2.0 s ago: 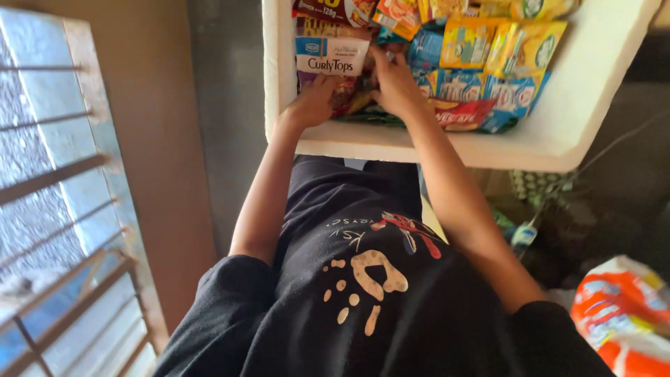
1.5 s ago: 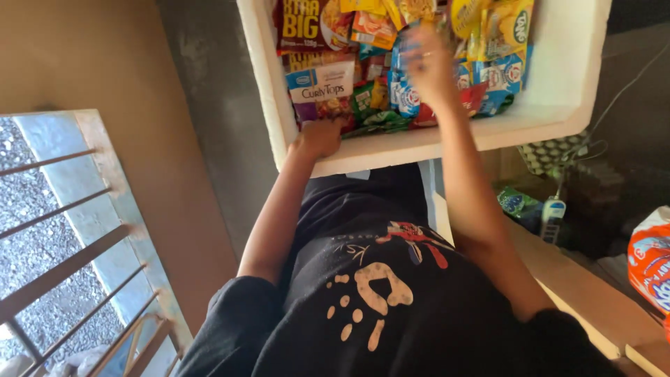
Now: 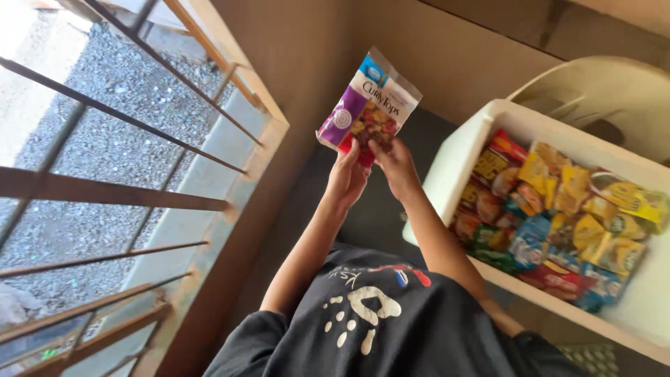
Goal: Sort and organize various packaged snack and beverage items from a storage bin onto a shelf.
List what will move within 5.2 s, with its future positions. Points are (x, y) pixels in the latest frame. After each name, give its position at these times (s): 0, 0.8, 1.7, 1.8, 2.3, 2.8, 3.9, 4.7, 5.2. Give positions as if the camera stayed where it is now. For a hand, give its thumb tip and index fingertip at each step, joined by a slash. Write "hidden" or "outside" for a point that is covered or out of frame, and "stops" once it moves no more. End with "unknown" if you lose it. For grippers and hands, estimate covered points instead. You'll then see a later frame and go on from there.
Curly Tops chocolate bag: (370, 108) outside outside outside outside stops
red Xtra Big noodle pack: hidden hidden hidden hidden hidden hidden (531, 162) (559, 170) (574, 156)
left hand: (353, 143)/(357, 129) (357, 50)/(347, 24) outside outside (406, 16)/outside (423, 95)/(431, 88) (498, 203)/(499, 193) (505, 137)/(555, 145) (539, 131)/(546, 132)
right hand: (374, 142)/(372, 135) (397, 26)/(403, 10) outside outside (435, 1)/outside (425, 110)/(431, 93) (524, 188)/(536, 161) (536, 216)/(548, 181) (628, 173)/(636, 157)

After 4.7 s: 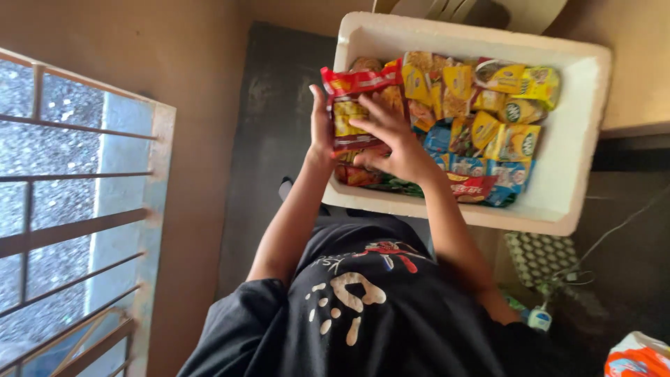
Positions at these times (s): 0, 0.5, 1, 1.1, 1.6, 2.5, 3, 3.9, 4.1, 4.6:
red Xtra Big noodle pack: (363, 105) (395, 76) outside outside outside hidden hidden hidden hidden outside
red Xtra Big noodle pack: (367, 126) (367, 126) (367, 126) (367, 126) (367, 126) (367, 126) (381, 70) outside outside outside
left hand: (311, 83)/(364, 75) (356, 61)/(373, 55) outside outside outside (437, 56)/(440, 34) (354, 105)/(364, 99) outside outside outside
right hand: (356, 161)/(351, 122) (444, 80)/(451, 58) outside outside outside (504, 12)/outside (378, 101)/(374, 65) outside outside outside

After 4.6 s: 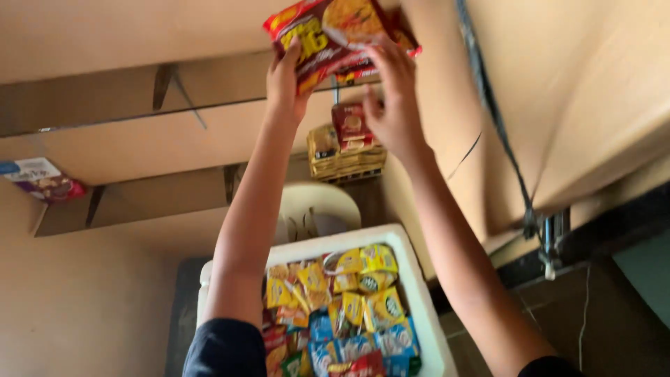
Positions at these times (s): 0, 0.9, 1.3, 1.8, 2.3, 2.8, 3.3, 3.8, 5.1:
red Xtra Big noodle pack: (330, 37) outside hidden hidden hidden hidden hidden (359, 19) hidden
red Xtra Big noodle pack: hidden hidden hidden (289, 294) (283, 274) (270, 205) outside outside hidden
left hand: (293, 41)/(295, 32) (345, 24)/outside (306, 240)/(309, 219) (291, 301)/(287, 291) (270, 294)/(289, 289) (269, 185)/(291, 174) (338, 4)/outside outside (341, 267)/(335, 245)
right hand: (368, 81)/(370, 44) (378, 34)/outside (318, 219)/(303, 212) (308, 305)/(295, 272) (302, 303)/(284, 259) (310, 230)/(287, 190) (377, 31)/outside (370, 2)/outside (350, 257)/(341, 247)

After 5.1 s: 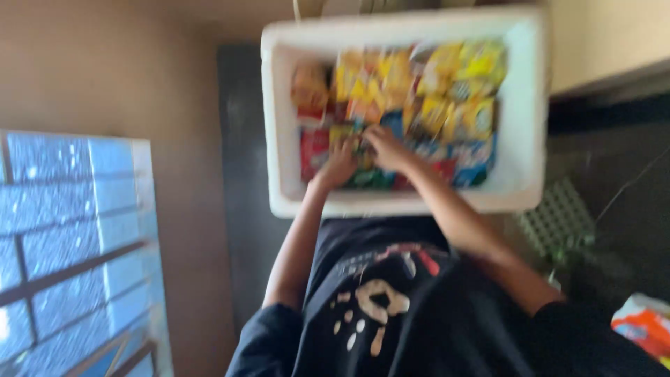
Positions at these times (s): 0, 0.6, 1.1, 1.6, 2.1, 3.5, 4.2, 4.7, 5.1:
red Nescafe sachet: (438, 173) (438, 173) (438, 173) (438, 173) (416, 176) outside outside hidden hidden
strip of yellow Tang sachets: (471, 118) (471, 118) (471, 118) (471, 118) (471, 118) (471, 118) (471, 118) (436, 113) (427, 111)
red Crispy Fry packet: (315, 152) (315, 152) (320, 174) (311, 150) (315, 174) hidden (287, 157) stops
left hand: (355, 159)/(353, 134) (333, 185)/(350, 167) (297, 149)/(303, 131) (312, 140)/(302, 125) (318, 153)/(314, 127) outside outside (370, 145)/(373, 131) (373, 156)/(373, 135)
right hand: (368, 151)/(361, 139) (341, 150)/(329, 143) (305, 156)/(302, 133) (313, 149)/(300, 132) (417, 177)/(423, 166) outside outside (416, 132)/(421, 89) (425, 130)/(449, 87)

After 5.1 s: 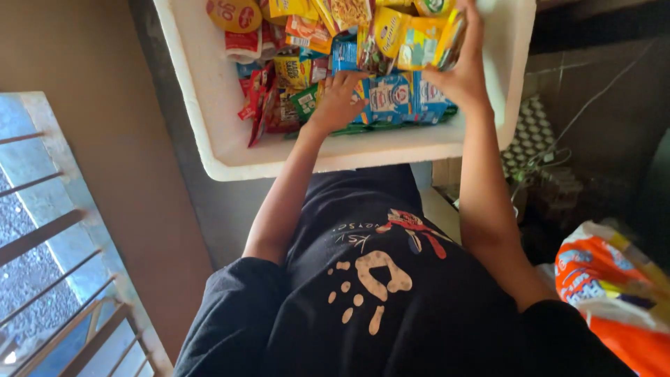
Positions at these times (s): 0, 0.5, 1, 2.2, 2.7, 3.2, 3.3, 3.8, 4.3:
strip of yellow Tang sachets: (429, 42) (427, 45) (422, 36) (311, 55) (293, 58) (334, 29) (334, 16) (294, 71) (249, 75)
left hand: (363, 103)/(363, 75) (357, 105)/(359, 78) (352, 108)/(357, 80) (265, 56)/(259, 34) (294, 99)/(254, 27) (304, 111)/(292, 94) (295, 82)/(287, 66) (276, 96)/(276, 59) (259, 37)/outside
right hand: (429, 68)/(465, 7) (445, 43)/outside (392, 62)/(443, 7) (362, 58)/(389, 15) (308, 46)/(291, 34) outside outside (320, 60)/(331, 10) (296, 80)/outside

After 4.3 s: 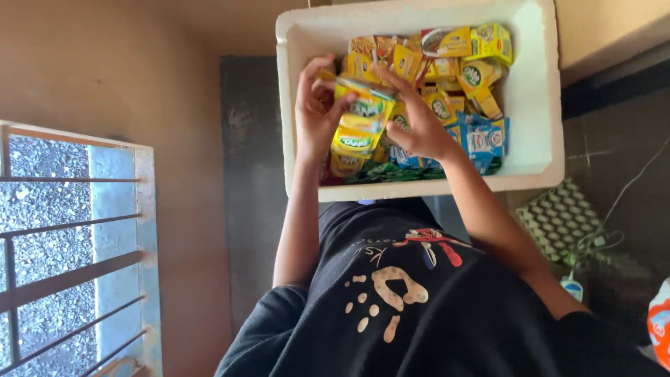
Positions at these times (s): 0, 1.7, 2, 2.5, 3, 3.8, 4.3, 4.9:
strip of yellow Tang sachets: (361, 117) (430, 57) (411, 57) (393, 69) (361, 65) (394, 40) (388, 42) (370, 68)
left hand: (359, 99)/(330, 54) (359, 125)/(339, 90) (409, 106)/(372, 48) (377, 59)/(372, 53) (367, 17)/outside (255, 10)/outside unknown

